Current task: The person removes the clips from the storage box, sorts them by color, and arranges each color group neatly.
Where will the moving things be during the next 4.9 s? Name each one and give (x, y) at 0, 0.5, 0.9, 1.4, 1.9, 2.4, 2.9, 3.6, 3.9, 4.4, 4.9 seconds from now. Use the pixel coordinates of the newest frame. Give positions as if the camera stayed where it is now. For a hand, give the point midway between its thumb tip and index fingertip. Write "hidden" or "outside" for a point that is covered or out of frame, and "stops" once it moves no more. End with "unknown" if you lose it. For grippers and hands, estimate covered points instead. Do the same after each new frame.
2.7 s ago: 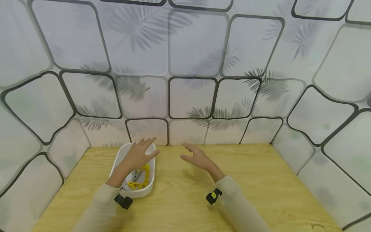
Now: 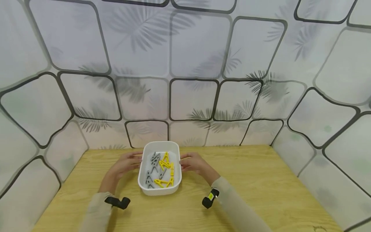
gray clip: (162, 173) (162, 173) (162, 173) (162, 173) (162, 173) (162, 173) (162, 174) (156, 167) (159, 161) (175, 149) (193, 147)
right hand: (179, 161) (180, 161) (181, 160) (167, 160) (163, 171) (163, 171) (163, 171) (160, 168) (164, 162) (178, 150) (195, 149)

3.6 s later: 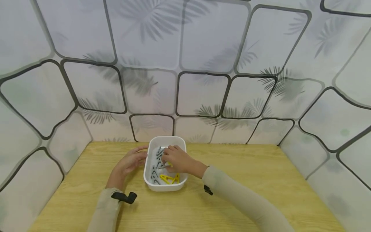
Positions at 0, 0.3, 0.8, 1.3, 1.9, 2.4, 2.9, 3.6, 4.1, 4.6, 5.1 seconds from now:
gray clip: (161, 164) (164, 159) (181, 146) (199, 145) (199, 152) (199, 154) stops
right hand: (165, 165) (169, 159) (184, 147) (201, 147) (199, 154) (200, 157) (199, 156) (199, 154) (196, 149) (184, 145) (164, 158)

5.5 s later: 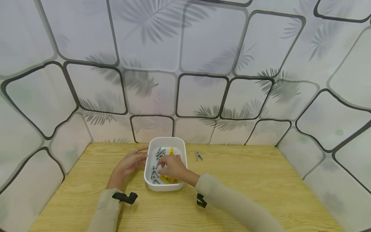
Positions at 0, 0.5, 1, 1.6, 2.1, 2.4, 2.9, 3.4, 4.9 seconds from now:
gray clip: (154, 173) (154, 173) (155, 171) (154, 170) (154, 165) (158, 156) (183, 141) (206, 146) (206, 155)
right hand: (158, 169) (157, 173) (158, 171) (159, 169) (160, 163) (163, 156) (188, 142) (210, 147) (208, 157)

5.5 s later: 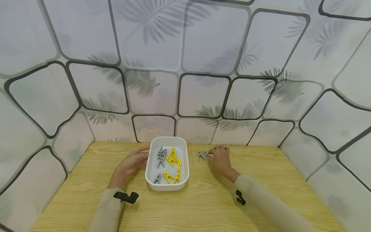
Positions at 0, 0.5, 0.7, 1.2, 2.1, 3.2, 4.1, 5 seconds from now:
gray clip: (161, 162) (161, 162) (161, 162) (161, 162) (160, 163) (159, 164) (171, 154) (198, 143)
right hand: (208, 155) (197, 147) (188, 146) (169, 154) (163, 164) (165, 164) (175, 155) (204, 146)

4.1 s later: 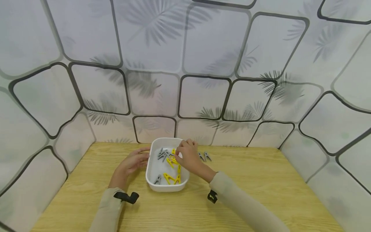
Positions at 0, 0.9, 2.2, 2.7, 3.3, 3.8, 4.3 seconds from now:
gray clip: (171, 155) (199, 144) (217, 151) (217, 153) (217, 155) stops
right hand: (176, 156) (205, 147) (222, 154) (221, 156) (221, 157) (220, 159) (220, 160)

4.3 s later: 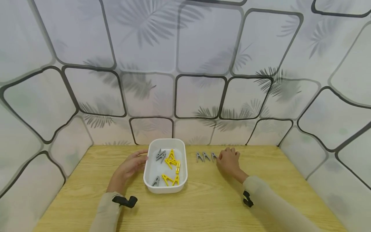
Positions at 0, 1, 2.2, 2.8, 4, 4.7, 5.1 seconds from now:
right hand: (218, 160) (217, 160) (177, 156) (161, 178) (161, 182) (162, 181) (162, 177)

